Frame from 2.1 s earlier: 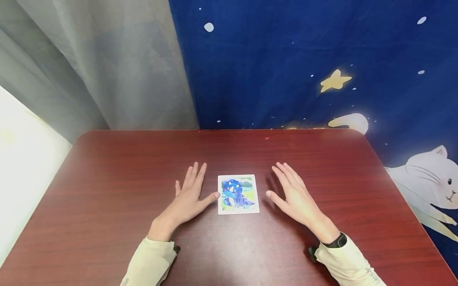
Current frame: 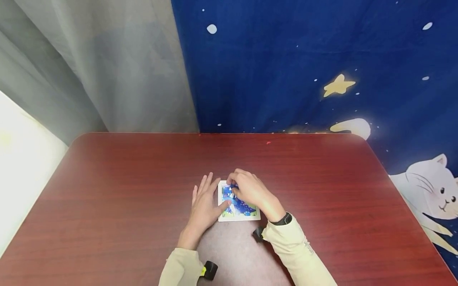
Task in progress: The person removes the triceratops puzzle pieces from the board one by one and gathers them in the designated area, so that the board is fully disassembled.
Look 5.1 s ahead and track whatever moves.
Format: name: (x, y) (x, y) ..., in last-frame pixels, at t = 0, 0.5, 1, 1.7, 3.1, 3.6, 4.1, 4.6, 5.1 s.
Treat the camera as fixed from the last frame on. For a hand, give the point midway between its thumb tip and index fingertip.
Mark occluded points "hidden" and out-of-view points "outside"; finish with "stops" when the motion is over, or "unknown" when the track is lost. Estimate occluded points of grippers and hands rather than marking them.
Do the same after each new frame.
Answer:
blue corner puzzle piece: (226, 188) (226, 188) (226, 188) (225, 188) (226, 187) (233, 181) (262, 176) (263, 181) (263, 184)
right hand: (226, 188) (224, 192) (221, 189) (223, 188) (223, 188) (231, 181) (259, 177) (261, 182) (260, 185)

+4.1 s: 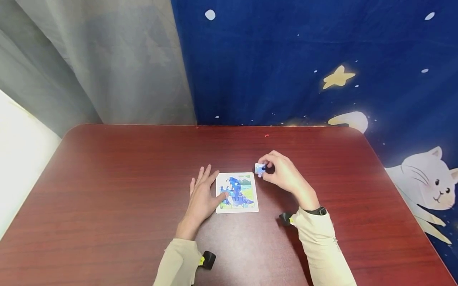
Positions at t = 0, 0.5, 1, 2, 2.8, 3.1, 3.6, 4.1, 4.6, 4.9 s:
blue corner puzzle piece: (260, 169) (261, 175) (261, 177) (260, 179) hidden hidden hidden hidden hidden hidden
right hand: (257, 170) (259, 176) (258, 179) (258, 180) (243, 180) (237, 183) (228, 184) stops

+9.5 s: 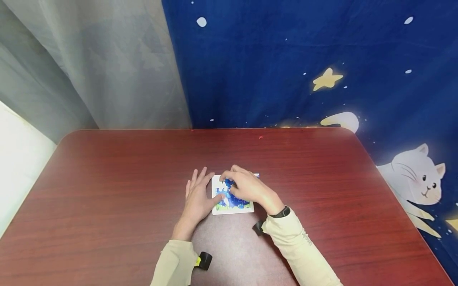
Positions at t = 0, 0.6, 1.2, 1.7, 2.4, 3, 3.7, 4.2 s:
blue edge puzzle piece: (229, 183) (229, 182) (230, 181) (231, 181) (248, 175) (265, 174) (268, 176) (269, 177)
right hand: (223, 184) (223, 183) (226, 182) (230, 180) (247, 174) (266, 173) (269, 175) (270, 176)

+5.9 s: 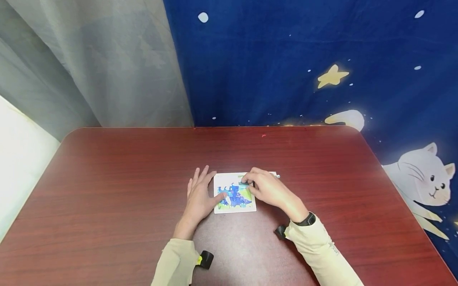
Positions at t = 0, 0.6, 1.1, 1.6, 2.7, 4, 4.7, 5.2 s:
green and teal corner puzzle piece: (243, 181) (243, 181) (244, 182) (244, 179) (246, 180) (279, 170) (286, 174) (286, 176)
right hand: (242, 186) (239, 186) (240, 186) (241, 182) (242, 181) (278, 171) (284, 175) (285, 176)

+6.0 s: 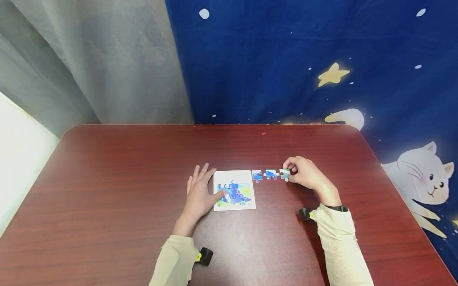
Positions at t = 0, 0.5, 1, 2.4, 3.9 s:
right hand: (284, 174) (285, 175) (284, 176) (224, 192) (224, 192)

